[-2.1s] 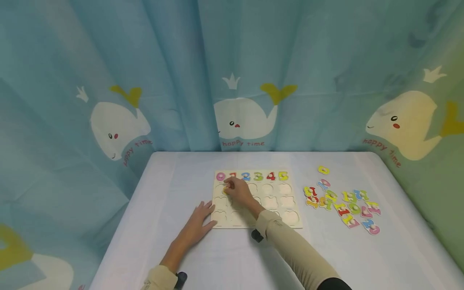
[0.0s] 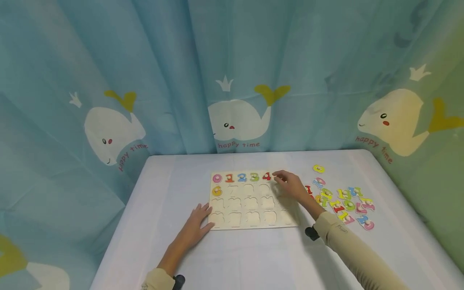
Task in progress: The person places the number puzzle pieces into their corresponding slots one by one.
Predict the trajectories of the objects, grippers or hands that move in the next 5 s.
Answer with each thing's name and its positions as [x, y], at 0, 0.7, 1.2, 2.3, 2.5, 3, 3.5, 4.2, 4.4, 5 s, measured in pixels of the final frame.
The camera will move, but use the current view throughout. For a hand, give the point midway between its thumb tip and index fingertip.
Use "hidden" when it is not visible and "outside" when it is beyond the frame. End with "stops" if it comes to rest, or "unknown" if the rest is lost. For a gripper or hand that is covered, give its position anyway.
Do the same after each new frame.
pink number 7 piece: [361, 208] [361, 208] [361, 208] [361, 208] [361, 208] [361, 208] [361, 208] [360, 200] [357, 197] [290, 187]
right hand: [274, 177] [340, 184] unknown

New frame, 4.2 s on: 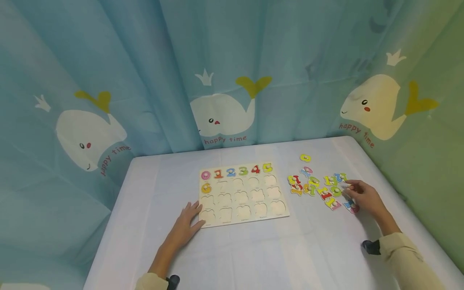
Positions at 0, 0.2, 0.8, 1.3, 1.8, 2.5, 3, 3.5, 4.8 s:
pink number 7 piece: [346, 187] [342, 184] [279, 179] [241, 183] hidden hidden [221, 187] stops
yellow number 8 piece: [305, 158] [305, 158] [305, 158] [305, 158] [305, 158] [305, 158] [305, 158] [305, 158] [291, 159]
right hand: [345, 187] [339, 181] [276, 176] [240, 177] [222, 179] [220, 180] [254, 161] unknown

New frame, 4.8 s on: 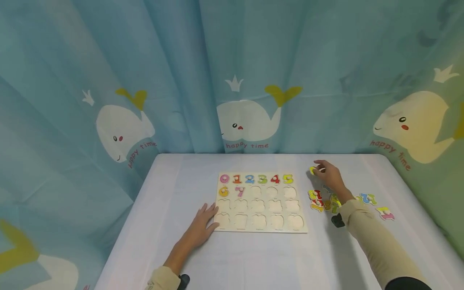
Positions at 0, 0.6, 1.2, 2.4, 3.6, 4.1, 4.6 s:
yellow number 8 piece: [314, 171] [272, 185] [254, 191] stops
green number 9 piece: [362, 212] [362, 212] [362, 212] hidden [348, 203] [298, 190] [274, 192]
right hand: [315, 167] [272, 180] [253, 187] [323, 183] [346, 198] [298, 188] [275, 188]

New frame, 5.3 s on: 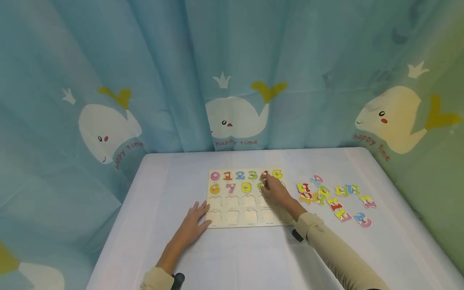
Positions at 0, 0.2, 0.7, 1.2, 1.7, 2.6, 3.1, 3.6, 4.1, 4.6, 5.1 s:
blue and pink number 10 piece: [316, 180] [316, 180] [316, 180] [316, 180] [316, 180] [316, 180] [316, 180] [311, 176] [278, 182] [278, 186] [278, 186]
right hand: [261, 183] [261, 183] [276, 176] [268, 183] [262, 185] [264, 183] [311, 171] [313, 173] [280, 177] [279, 182] [277, 184]

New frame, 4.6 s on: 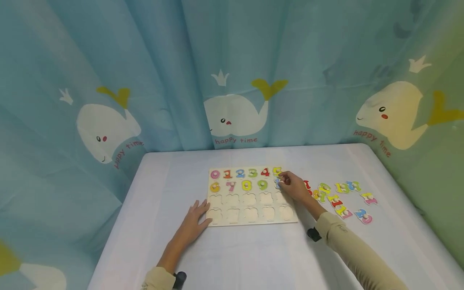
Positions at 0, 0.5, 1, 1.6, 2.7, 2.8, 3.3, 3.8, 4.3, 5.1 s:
yellow and red number 11 piece: [335, 201] [335, 201] [335, 201] hidden [335, 198] [334, 199] [307, 194] [263, 199] [231, 203] [217, 201]
right hand: [279, 180] [278, 182] [286, 178] [318, 178] [335, 196] [335, 195] [308, 192] [262, 198] [230, 201] [216, 199]

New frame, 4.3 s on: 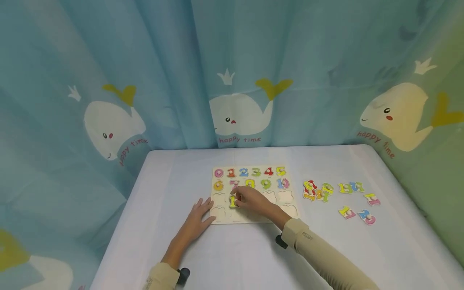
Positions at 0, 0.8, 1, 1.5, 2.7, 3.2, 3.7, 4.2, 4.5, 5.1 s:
yellow and red number 11 piece: [235, 201] [221, 199] stops
yellow and blue number 12 piece: [356, 187] [356, 187] [356, 187] [356, 187] [356, 187] [356, 187] [356, 186] [355, 185] [355, 185] [301, 180]
right hand: [233, 200] [219, 197] [217, 196] [217, 197] [285, 184] [318, 187] [349, 186] [357, 185] [357, 182] [298, 178]

